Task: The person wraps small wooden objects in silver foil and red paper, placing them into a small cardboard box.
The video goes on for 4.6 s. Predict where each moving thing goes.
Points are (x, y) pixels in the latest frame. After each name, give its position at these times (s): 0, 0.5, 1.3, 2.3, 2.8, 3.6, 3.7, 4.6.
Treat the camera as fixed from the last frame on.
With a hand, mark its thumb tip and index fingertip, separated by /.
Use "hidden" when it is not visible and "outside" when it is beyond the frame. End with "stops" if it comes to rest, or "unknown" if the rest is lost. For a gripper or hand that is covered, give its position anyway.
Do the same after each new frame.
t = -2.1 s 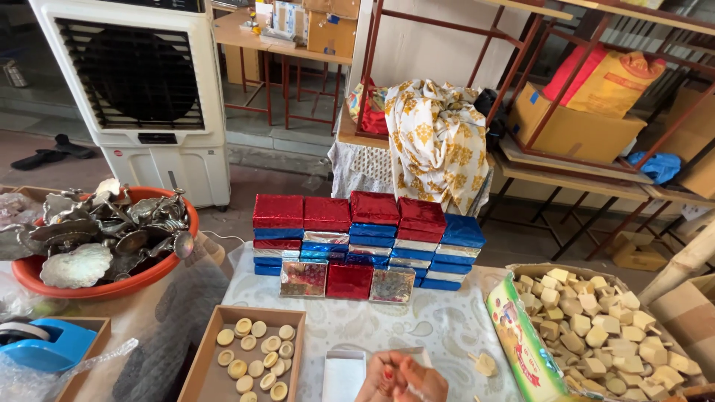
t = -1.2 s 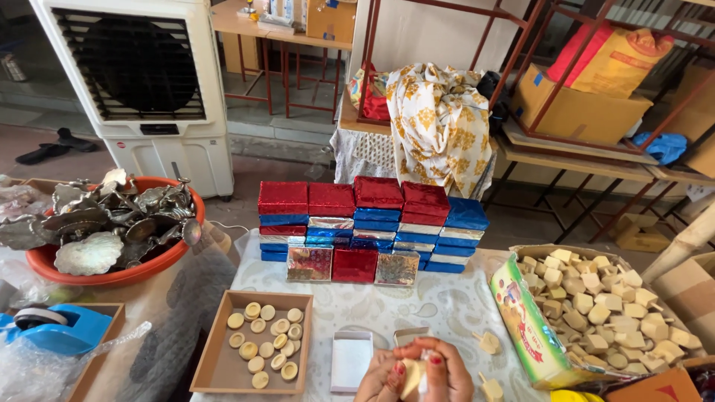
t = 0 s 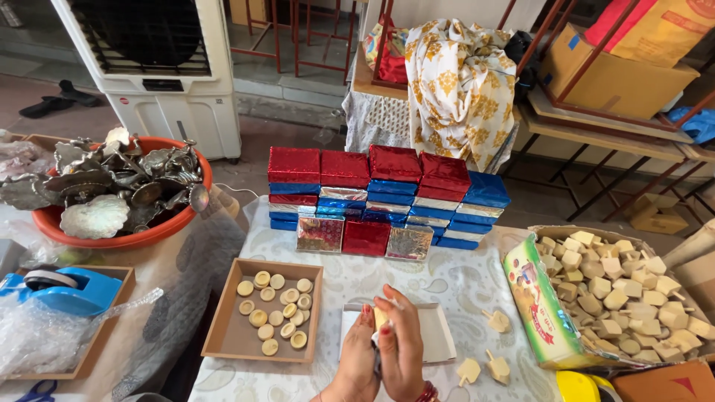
wooden spinning top: (381, 319) (398, 320) (399, 333) (411, 351) (405, 341) (394, 341) (400, 333) (403, 341)
small white cloth: (378, 338) (399, 346) (414, 321) (415, 323) (415, 339) (401, 359) (415, 334) (417, 332)
left hand: (363, 312)/(382, 305) (380, 314)/(392, 314) (412, 339)/(401, 331) (396, 336)/(405, 334) (392, 325)/(406, 326) (377, 321)/(392, 315) (386, 320)/(404, 314) (394, 330)/(409, 327)
right hand: (385, 324)/(380, 300) (416, 321)/(401, 303) (427, 304)/(410, 298) (432, 310)/(404, 303) (428, 316)/(406, 309) (415, 338)/(396, 320) (423, 312)/(402, 307) (423, 314)/(403, 305)

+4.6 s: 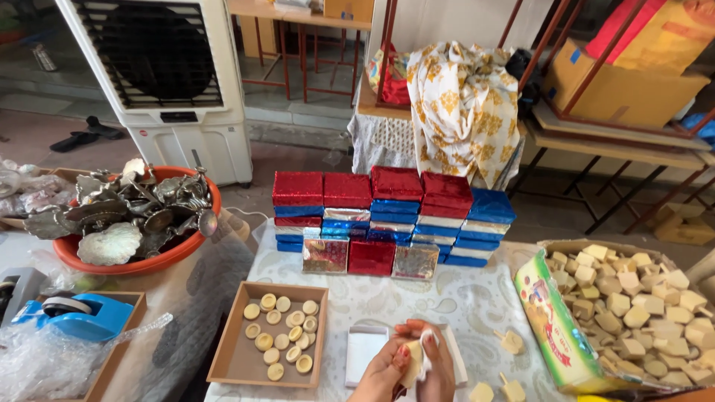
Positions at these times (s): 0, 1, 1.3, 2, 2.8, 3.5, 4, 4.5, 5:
wooden spinning top: (412, 361) (388, 344) (389, 341) (380, 338) stops
wooden spinning top: (488, 393) (488, 393) (488, 393) (488, 393) outside (470, 387) (478, 377) (492, 386) (500, 392)
small white cloth: (427, 352) outside outside outside (479, 399) (488, 383) (499, 385) (512, 380) outside
left hand: (403, 349)/(419, 347) (384, 355)/(387, 332) (381, 346)/(388, 331) (379, 359)/(378, 339) outside/(440, 398) outside/(477, 376) (477, 401)/(464, 363) outside/(473, 374) outside
right hand: (432, 333)/(412, 324) outside outside outside (473, 398)/(476, 387) (488, 360)/(483, 352) (490, 361)/(479, 358) (501, 360)/(483, 357) (532, 363)/(502, 367)

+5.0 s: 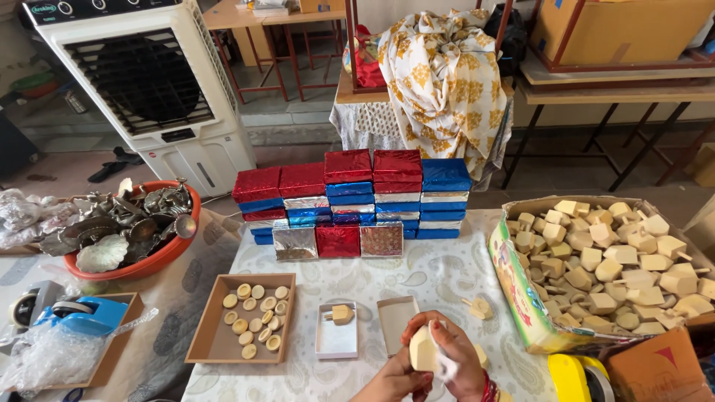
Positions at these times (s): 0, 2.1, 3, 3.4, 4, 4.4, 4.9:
wooden spinning top: (422, 351) (394, 314) (393, 331) (393, 327) (408, 347) (354, 317) (393, 323)
small white cloth: (444, 357) (404, 311) (392, 321) (394, 306) (423, 364) (419, 385) (407, 313)
left hand: (428, 378)/(431, 369) (387, 339)/(403, 313) (390, 332)/(399, 321) (375, 325)/(400, 314) (394, 336)/(404, 349) (354, 315)/(356, 319) (390, 326)/(391, 328)
right hand: (436, 320)/(414, 327) (406, 339)/(395, 326) (388, 339)/(386, 318) (401, 331)/(392, 317) (420, 341)/(414, 352) (417, 365)/(413, 378) (408, 314)/(404, 300)

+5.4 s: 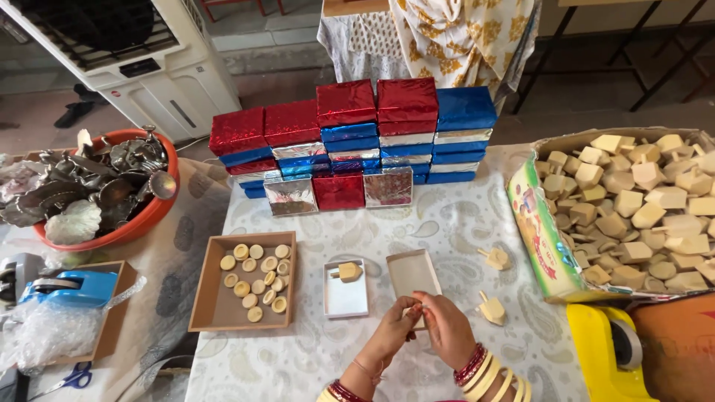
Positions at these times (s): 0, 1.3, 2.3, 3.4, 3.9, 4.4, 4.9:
wooden spinning top: (418, 318) (407, 318) (366, 297) (342, 304) stops
small white cloth: (425, 318) (422, 309) (425, 339) (428, 340) (427, 337) (427, 334) (432, 338)
left hand: (421, 313)/(420, 306) (409, 311)/(413, 301) (375, 306)/(366, 285) (332, 293)/(336, 298) (282, 274)/(266, 262) (272, 283)/(268, 268) (264, 278)/(260, 276)
right hand: (429, 307)/(420, 291) (424, 311)/(417, 297) (425, 324)/(417, 323) (427, 325)/(420, 325) (427, 323)/(420, 323) (427, 318)/(420, 319) (433, 321)/(427, 321)

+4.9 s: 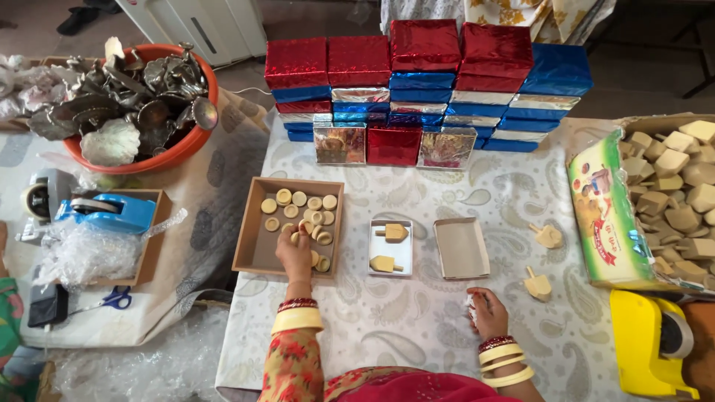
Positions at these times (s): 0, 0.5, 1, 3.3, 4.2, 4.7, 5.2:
small white cloth: (471, 309) (474, 300) (461, 309) hidden hidden (420, 264) (417, 252)
round wooden disc: hidden hidden (422, 294) hidden (412, 278) (414, 279) (407, 271)
left hand: (306, 230)/(302, 227) (417, 308)/(419, 291) (392, 322)/(386, 288) (401, 303)/(403, 294) (413, 286)/(404, 279) (409, 287)/(405, 281) (407, 281)/(404, 270)
right hand: (475, 293)/(467, 292) (474, 294)/(472, 289) (465, 300)/(457, 288) (399, 295)/(394, 288) (413, 283)/(408, 271) (418, 280)/(416, 267) (418, 275)/(415, 258)

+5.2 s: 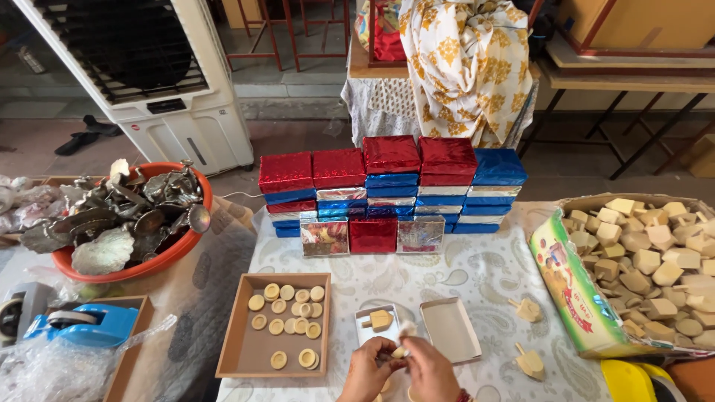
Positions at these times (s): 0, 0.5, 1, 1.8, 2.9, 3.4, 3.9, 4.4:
small white cloth: (407, 332) (405, 351) (408, 345) (403, 330) (396, 346) (419, 400) (426, 398) (423, 388)
round wooden disc: (400, 352) (396, 361) (399, 349) (399, 343) (394, 356) (379, 339) (386, 338) (385, 340)
left hand: (401, 364)/(396, 352) (392, 365)/(391, 357) (397, 359)/(394, 350) (398, 354)/(393, 344) (388, 358)/(386, 341) (374, 338)/(371, 325) (381, 334)/(379, 328) outside/(371, 391)
right hand: (411, 356)/(406, 339) (405, 365)/(404, 347) (405, 359)/(406, 338) (405, 351)/(406, 332) (403, 369)/(397, 350) (428, 400)/(432, 394) (432, 397)/(432, 394) (431, 390)/(433, 389)

